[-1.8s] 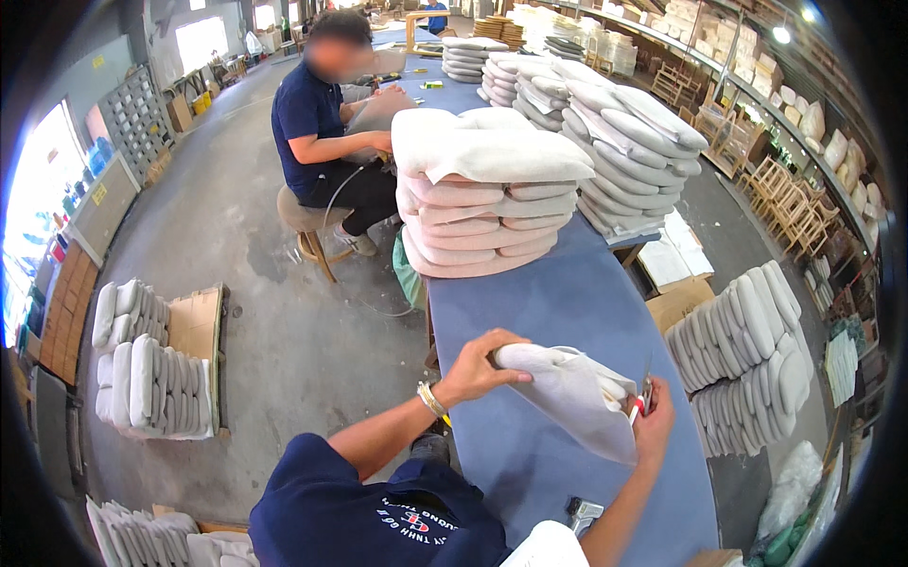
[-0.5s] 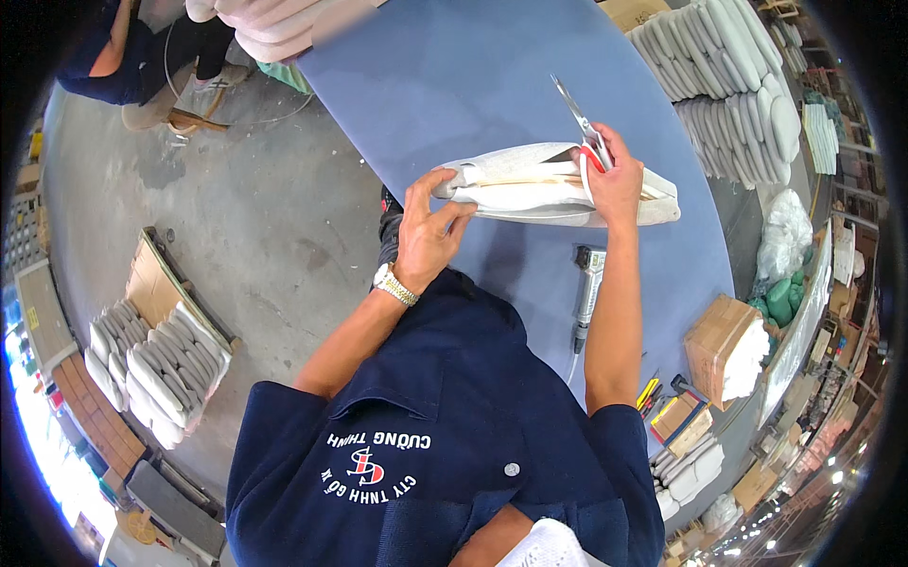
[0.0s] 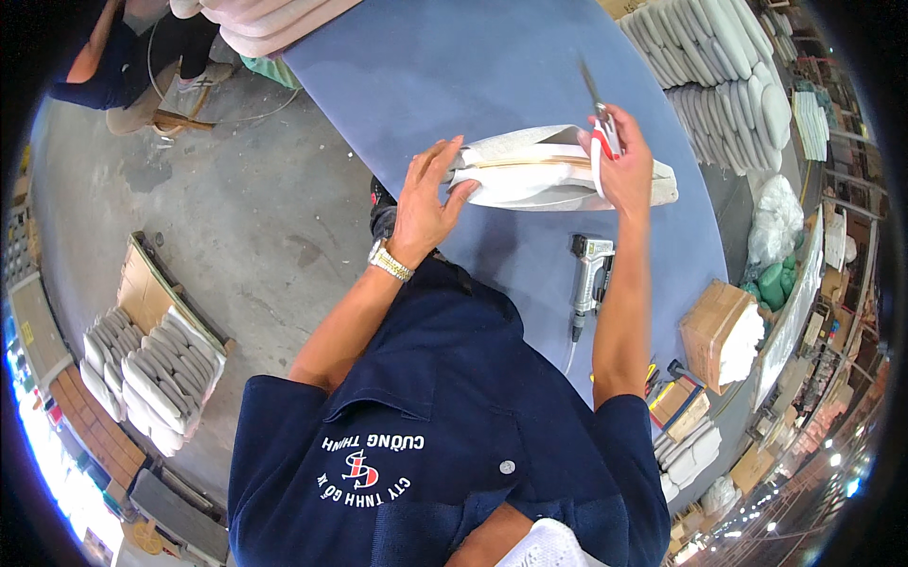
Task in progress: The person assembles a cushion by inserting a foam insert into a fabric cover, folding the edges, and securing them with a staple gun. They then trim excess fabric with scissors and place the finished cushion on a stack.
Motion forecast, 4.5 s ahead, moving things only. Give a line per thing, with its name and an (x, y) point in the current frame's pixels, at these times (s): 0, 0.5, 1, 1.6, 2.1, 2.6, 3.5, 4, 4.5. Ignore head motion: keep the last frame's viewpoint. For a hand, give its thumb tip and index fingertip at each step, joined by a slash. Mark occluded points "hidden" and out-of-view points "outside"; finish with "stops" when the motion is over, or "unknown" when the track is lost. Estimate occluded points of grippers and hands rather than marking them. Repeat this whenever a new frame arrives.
grey fabric-covered cushion: (553, 170) (546, 172) (542, 171) (547, 158) (555, 165) (541, 168) (527, 161) stops
red and white scissors: (602, 122) (556, 211) (545, 193) (541, 193) (541, 194) (542, 188) (532, 168) (536, 168) (547, 169)
left hand: (472, 182)/(458, 138) (471, 196)/(457, 150) (471, 197)/(458, 150) (461, 182)/(471, 137) (460, 175)/(469, 167) (470, 167)/(458, 163) (474, 158)/(460, 154) (475, 147)/(463, 150) (476, 153)/(456, 156)
right hand: (578, 132)/(600, 110) (552, 239)/(559, 201) (544, 226)/(548, 189) (539, 224)/(541, 182) (546, 224)/(546, 185) (547, 227)/(546, 183) (529, 205)/(537, 170) (531, 201)/(538, 164) (544, 212)/(549, 170)

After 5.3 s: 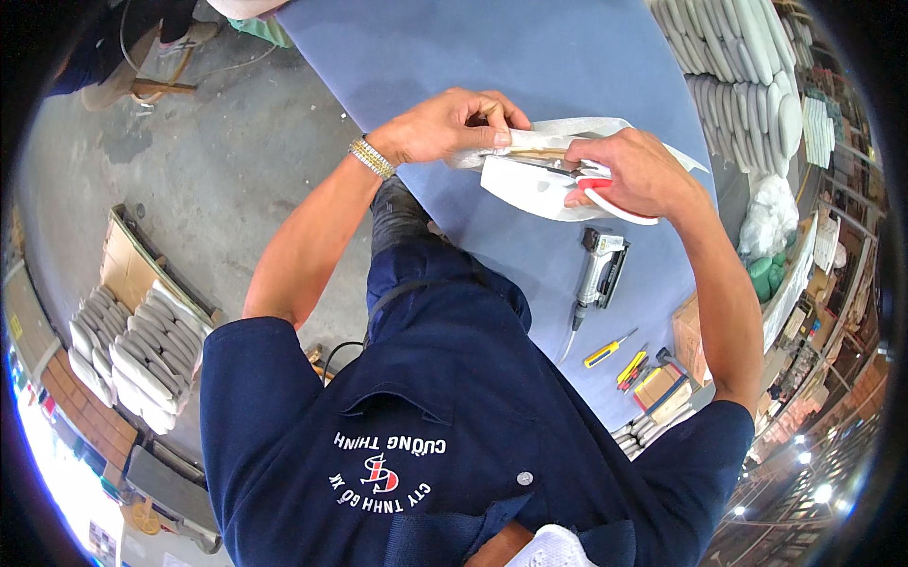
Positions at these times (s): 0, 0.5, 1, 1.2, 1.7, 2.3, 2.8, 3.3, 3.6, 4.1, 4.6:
grey fabric-covered cushion: (562, 163) (564, 156) (566, 147) (566, 147) (565, 149) (568, 145) (574, 146) (577, 147) (576, 149) (575, 155) (573, 165)
left hand: (510, 143)/(488, 147) (515, 124)/(504, 131) (522, 114)/(518, 120) (521, 117)/(514, 124) (507, 91)/(513, 98) (485, 157)/(486, 114) (483, 160)/(485, 118) (482, 163)/(484, 121) (480, 164)/(482, 122) (477, 168)/(477, 126) (469, 175)/(477, 134)
right hand: (570, 205)/(580, 168) (578, 199)/(584, 157) (583, 189)/(587, 145) (573, 187)/(577, 144) (570, 191)/(575, 152) (572, 200)/(578, 151) (578, 206)/(587, 159) (577, 205)/(585, 162) (563, 200)/(565, 156) (561, 207)/(565, 165) (562, 210)/(564, 175)

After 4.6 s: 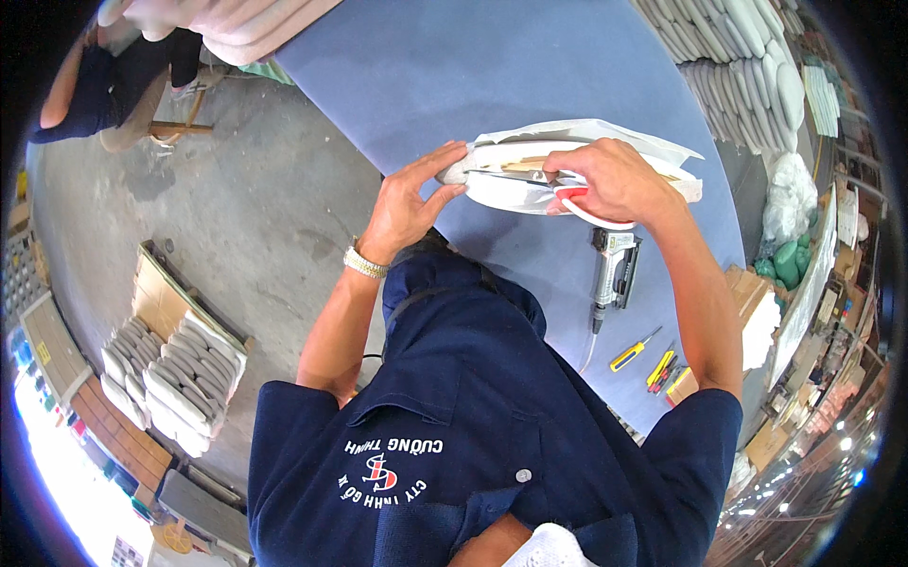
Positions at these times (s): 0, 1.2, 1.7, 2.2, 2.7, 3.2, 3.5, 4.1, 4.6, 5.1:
grey fabric-covered cushion: (559, 166) (557, 157) (673, 193) (646, 146) (535, 222) (573, 250) stops
red and white scissors: (550, 181) (670, 250) (792, 331) (757, 271) (612, 251) (691, 299) (684, 288) stops
left hand: (462, 189)/(463, 149) (421, 95)/(486, 51) (637, 90)/(716, 88) (639, 111)/(624, 63) (579, 178)/(604, 154) (628, 203)/(633, 198) (629, 189)/(628, 186) (630, 185)/(632, 183) (629, 202)/(635, 198) (628, 205)/(631, 201)
right hand: (554, 211)/(553, 177) (631, 268)/(603, 241) (663, 257)/(713, 214) (663, 175)/(664, 180) (566, 224)/(565, 217) (655, 265)/(617, 253) (653, 251)/(597, 244) (644, 248)/(592, 247) (642, 238)/(591, 236) (637, 236)/(592, 240)

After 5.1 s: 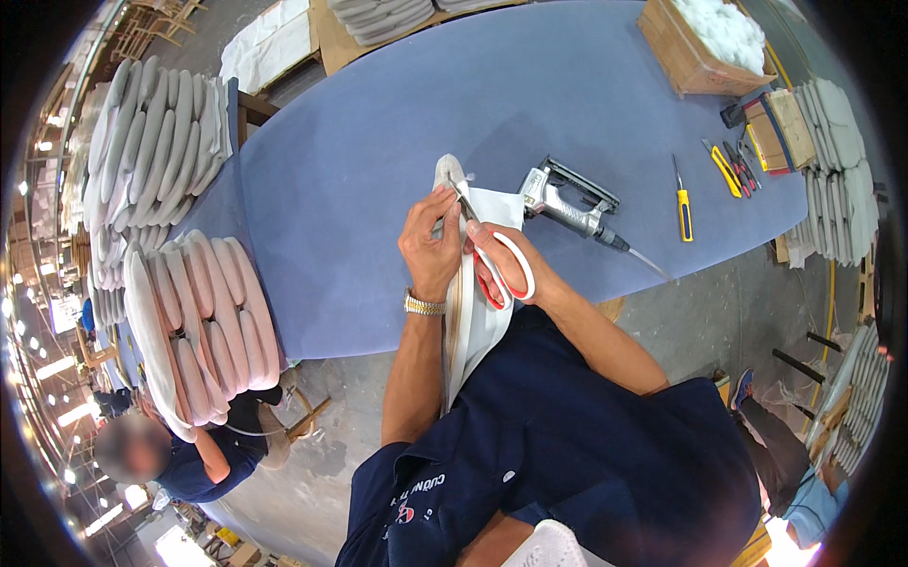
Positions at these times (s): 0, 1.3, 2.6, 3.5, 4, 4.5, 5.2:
grey fabric-covered cushion: (465, 281) (465, 277) (394, 234) (393, 249) (406, 259) (399, 278) (390, 256)
red and white scissors: (481, 241) (613, 187) hidden (607, 188) stops
left hand: (456, 205)/(454, 199) (459, 139)/(471, 146) (352, 312)/(367, 290) (390, 327)/(368, 317) (412, 335)/(384, 322) (422, 335)/(391, 319) (404, 326)/(381, 306)
right hand: (475, 220)/(471, 259) (606, 189)/(613, 170) (348, 252)/(341, 244) (403, 331)/(399, 327) (401, 324)/(406, 314) (411, 323)/(430, 315) (397, 304)/(412, 315)

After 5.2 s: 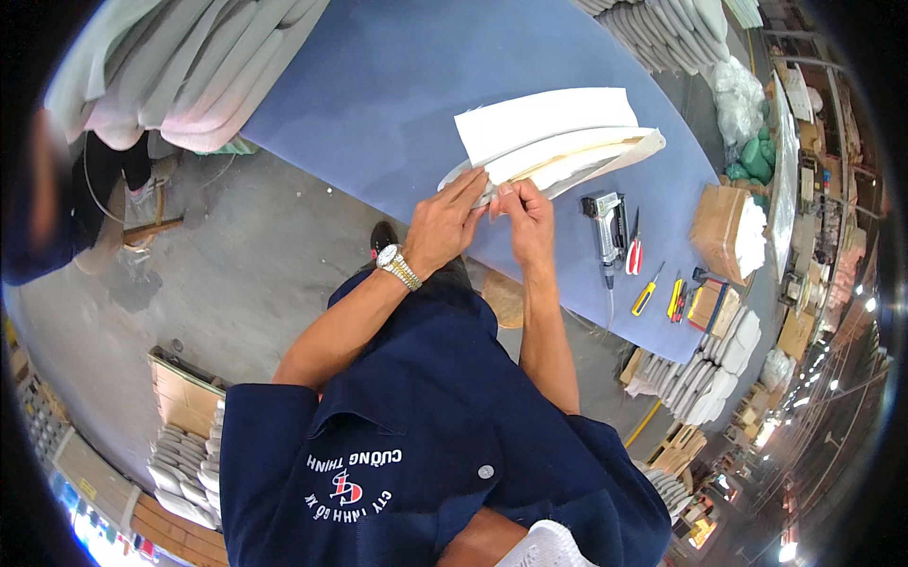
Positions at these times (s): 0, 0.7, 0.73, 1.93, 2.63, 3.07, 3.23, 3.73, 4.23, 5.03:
grey fabric-covered cushion: (550, 153) (549, 155) (550, 157) (556, 146) (567, 151) (574, 145) (568, 145) (561, 148) (558, 148) (566, 144)
silver pneumatic staple gun: (607, 230) (607, 230) (607, 230) (604, 221) (597, 248) (568, 222) (549, 218) (535, 211) (523, 216) (524, 219)
left hand: (478, 208)/(484, 173) (495, 215)/(464, 176) (497, 213)/(465, 174) (502, 186)/(481, 148) (504, 190)/(487, 149) (503, 188)/(486, 145) (496, 191)/(483, 145) (491, 202)/(489, 148) (482, 207)/(489, 150) (478, 198)/(489, 143)
right hand: (501, 187)/(501, 207) (508, 199)/(505, 216) (508, 201)/(505, 217) (592, 229)/(610, 210) (595, 244)/(598, 231) (543, 236)/(547, 217) (530, 236)/(534, 218) (523, 240)/(526, 222) (508, 250)/(514, 226) (507, 241)/(512, 224)

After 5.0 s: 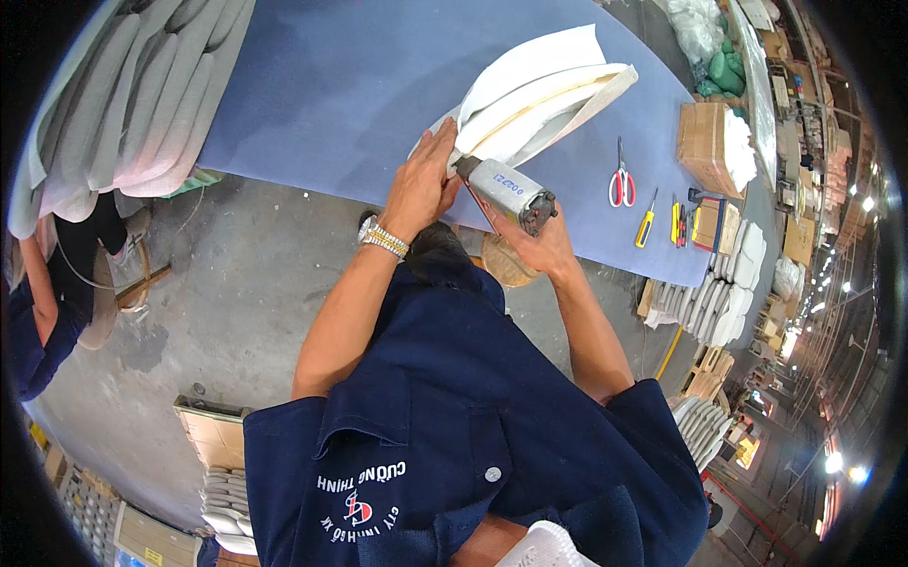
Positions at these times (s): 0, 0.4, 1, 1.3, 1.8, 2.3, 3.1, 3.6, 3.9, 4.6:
grey fabric-covered cushion: (532, 105) (536, 105) (525, 79) (490, 65) (558, 43) (567, 60) (625, 75) (631, 74) (629, 72) (637, 77)
red and white scissors: (621, 176) (621, 176) (621, 176) (621, 176) (605, 177) (623, 144) (648, 116) (666, 111) (649, 110) (672, 118)
silver pneumatic staple gun: (502, 196) (500, 193) (578, 180) (578, 177) (588, 192) stops
left hand: (453, 179)/(452, 122) (448, 180)/(449, 122) (442, 148)/(424, 117) (365, 95)/(362, 57) outside (488, 27)/outside (572, 61)/outside (581, 65)/(640, 10) (576, 63)/(639, 8) (593, 58)/(635, 5)
right hand: (492, 218)/(494, 198) (482, 217)/(486, 189) (556, 198)/(567, 179) (573, 174)/(578, 160) (599, 196)/(614, 184) (612, 165)/(617, 142) (635, 159)/(591, 115) (646, 152)/(601, 112) (624, 154)/(591, 117) (659, 162)/(607, 121)

